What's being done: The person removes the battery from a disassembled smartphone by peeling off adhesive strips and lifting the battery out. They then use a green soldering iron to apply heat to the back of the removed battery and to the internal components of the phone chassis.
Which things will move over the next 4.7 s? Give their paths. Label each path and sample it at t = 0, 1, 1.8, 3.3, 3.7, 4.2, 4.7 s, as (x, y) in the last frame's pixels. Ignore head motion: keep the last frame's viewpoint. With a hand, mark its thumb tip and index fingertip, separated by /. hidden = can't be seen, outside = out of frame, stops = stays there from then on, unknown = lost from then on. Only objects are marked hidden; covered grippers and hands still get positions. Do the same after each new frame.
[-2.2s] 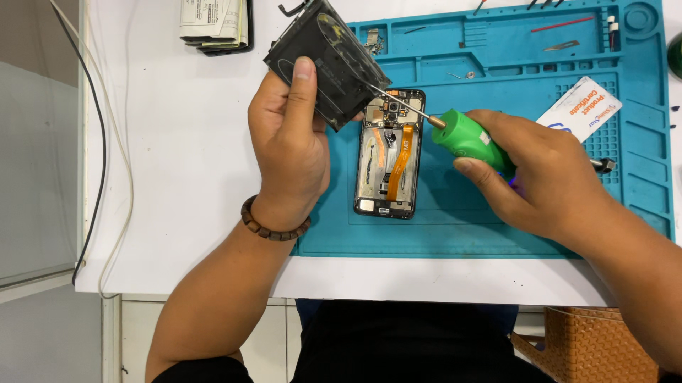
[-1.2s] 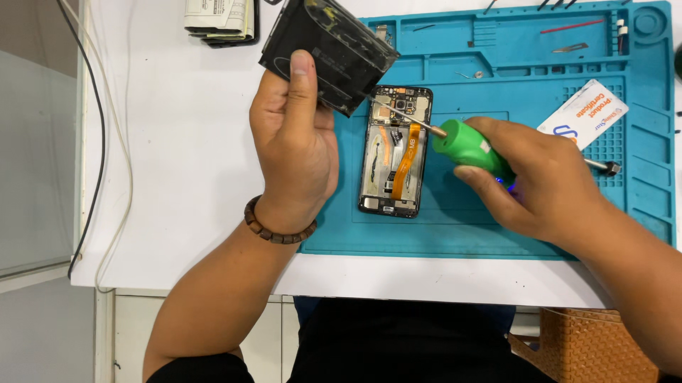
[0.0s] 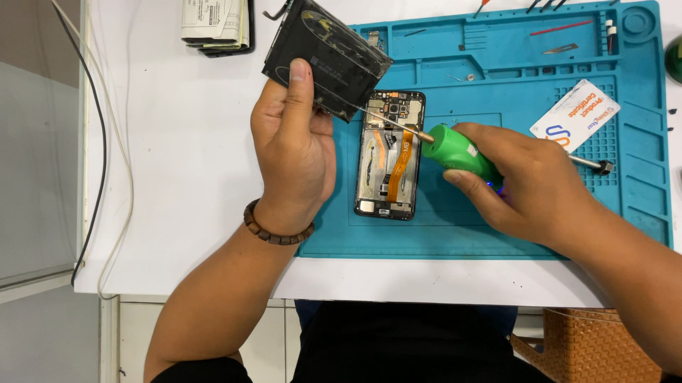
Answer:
black phone battery: (326, 57) (321, 58) (323, 60) (350, 88) (359, 89) (416, 40) (419, 37)
green soldering iron tool: (460, 154) (466, 146) (470, 141) (490, 122) (523, 103) (531, 105) (524, 108)
left hand: (299, 68)/(324, 44) (291, 68)/(316, 53) (297, 68)/(321, 81) (370, 95)/(359, 54) (381, 93)/(368, 57) (422, 50)/(411, 25) (424, 36)/(389, 30)
right hand: (455, 177)/(456, 131) (460, 169)/(464, 122) (462, 167)/(470, 117) (478, 142)/(488, 101) (510, 121)/(519, 78) (518, 123)/(521, 85) (510, 127)/(516, 89)

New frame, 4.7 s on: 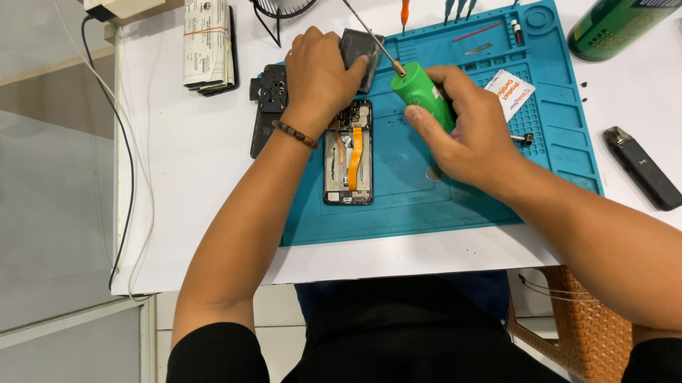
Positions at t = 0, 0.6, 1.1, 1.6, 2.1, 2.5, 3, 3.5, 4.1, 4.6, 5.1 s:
green soldering iron tool: (422, 96) (419, 98) (422, 96) (420, 99) (418, 103) (430, 96) (422, 106) (396, 127) stops
open phone chassis with orange flex cable: (348, 153) (351, 150) (354, 143) (346, 136) (350, 126) (340, 103) (317, 60) (283, 85) stops
left hand: (366, 56)/(338, 56) (382, 188)/(333, 122) (353, 179)/(329, 118) (339, 170)/(321, 118) (320, 156)/(318, 106) (302, 116)/(261, 60) (325, 82)/(280, 31) (276, 85)/(235, 57) (276, 87)/(233, 58) (277, 87)/(241, 59) (276, 87)/(243, 59)
right hand: (412, 111)/(416, 83) (409, 114)/(413, 85) (411, 111)/(414, 81) (399, 121)/(409, 94) (403, 124)/(410, 92) (404, 119)/(417, 93) (403, 126)/(412, 110) (397, 141)/(390, 118) stops

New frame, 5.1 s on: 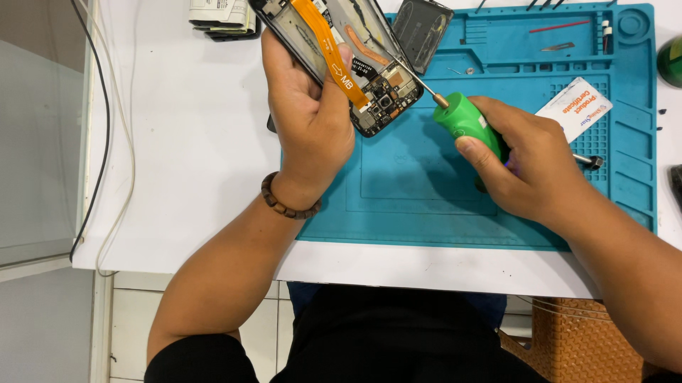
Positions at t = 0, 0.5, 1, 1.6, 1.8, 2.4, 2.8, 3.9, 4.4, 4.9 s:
open phone chassis with orange flex cable: (339, 50) (343, 54) (344, 54) (348, 56) (351, 58) (354, 60) (346, 56) (354, 59) (358, 61) (361, 63)
left hand: (342, 51)/(304, 2) (345, 54)/(309, 5) (346, 56)/(315, 9) (353, 60)/(318, 11) (355, 60)/(319, 12) (360, 63)/(326, 16) (352, 59)/(322, 15) (360, 63)/(327, 17) (363, 65)/(332, 21) (369, 69)/(338, 19)

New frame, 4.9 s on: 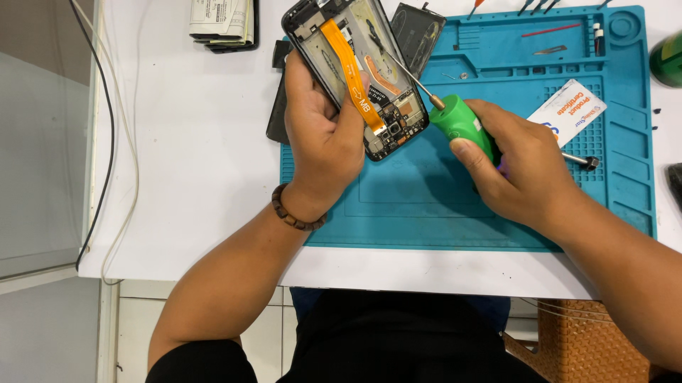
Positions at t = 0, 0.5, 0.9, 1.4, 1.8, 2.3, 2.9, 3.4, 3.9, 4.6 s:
open phone chassis with orange flex cable: (355, 72) (355, 72) (358, 75) (360, 76) (361, 76) (362, 75) (363, 77) (364, 80) (356, 84) (492, 177)
left hand: (362, 78)/(331, 31) (361, 77)/(327, 30) (365, 80)/(331, 31) (366, 82)/(337, 34) (367, 84)/(336, 34) (367, 84)/(339, 36) (368, 83)/(340, 35) (371, 85)/(337, 32) (353, 75)/(350, 44) (453, 183)/(470, 171)
right hand: (462, 143)/(455, 112) (461, 143)/(455, 112) (461, 143)/(456, 111) (463, 143)/(456, 112) (464, 141)/(457, 109) (463, 140)/(456, 110) (462, 141)/(456, 110) (466, 139)/(458, 106) (472, 142)/(454, 114) (452, 171)/(443, 120)

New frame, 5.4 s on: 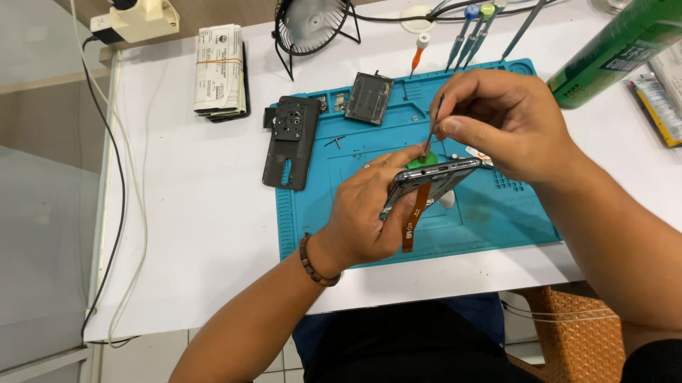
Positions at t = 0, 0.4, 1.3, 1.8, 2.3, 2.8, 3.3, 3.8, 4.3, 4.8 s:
green soldering iron tool: (423, 161) (425, 160) (427, 159) (428, 160) (426, 156) (431, 160) (431, 158) (431, 160) (431, 161) (440, 170)
open phone chassis with orange flex cable: (430, 183) (434, 185) (435, 183) (436, 185) (433, 181) (438, 185) (437, 184) (439, 185) (439, 185) (448, 194)
left hand: (412, 194)/(417, 157) (415, 193)/(421, 152) (416, 190)/(422, 151) (415, 192)/(422, 153) (414, 189)/(419, 147) (418, 193)/(423, 154) (419, 191)/(424, 150) (420, 193)/(426, 153) (419, 195)/(425, 162) (427, 202)/(433, 166)
right hand: (441, 122)/(442, 119) (439, 118)/(443, 118) (446, 105)/(444, 103) (448, 103)/(446, 104) (447, 126)/(443, 103) (441, 119)/(441, 112) (443, 110)/(453, 108) (448, 101)/(457, 100) (446, 106)/(458, 107) (513, 65)/(506, 84)

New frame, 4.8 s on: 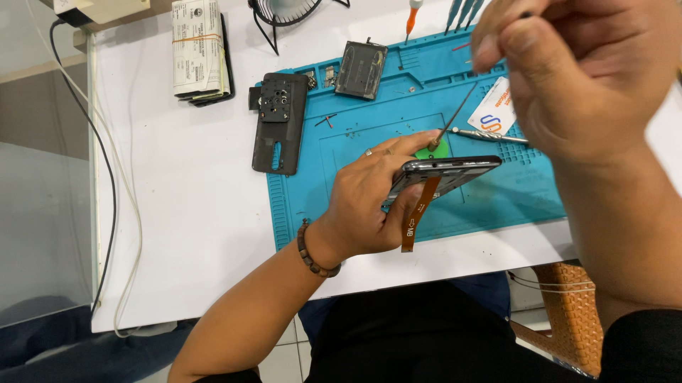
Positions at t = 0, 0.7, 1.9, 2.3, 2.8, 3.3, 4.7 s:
green soldering iron tool: (433, 150) (422, 136) (408, 114) (408, 126) (399, 139) (403, 136) (403, 133)
open phone chassis with orange flex cable: (441, 177) (423, 164) (355, 122) (298, 97) (287, 94) (287, 95) (296, 97)
left hand: (418, 187)/(425, 145) (405, 172)/(411, 130) (341, 119)/(335, 94) (292, 105)/(267, 80) (286, 99)/(266, 72) (284, 98)/(259, 73) (292, 101)/(275, 77)
right hand: (513, 21)/(505, 45) (592, 16)/(617, 38) (410, 127)/(386, 94) (409, 139)/(394, 106) (402, 147)/(387, 120) (402, 152)/(392, 122) (402, 151)/(394, 119)

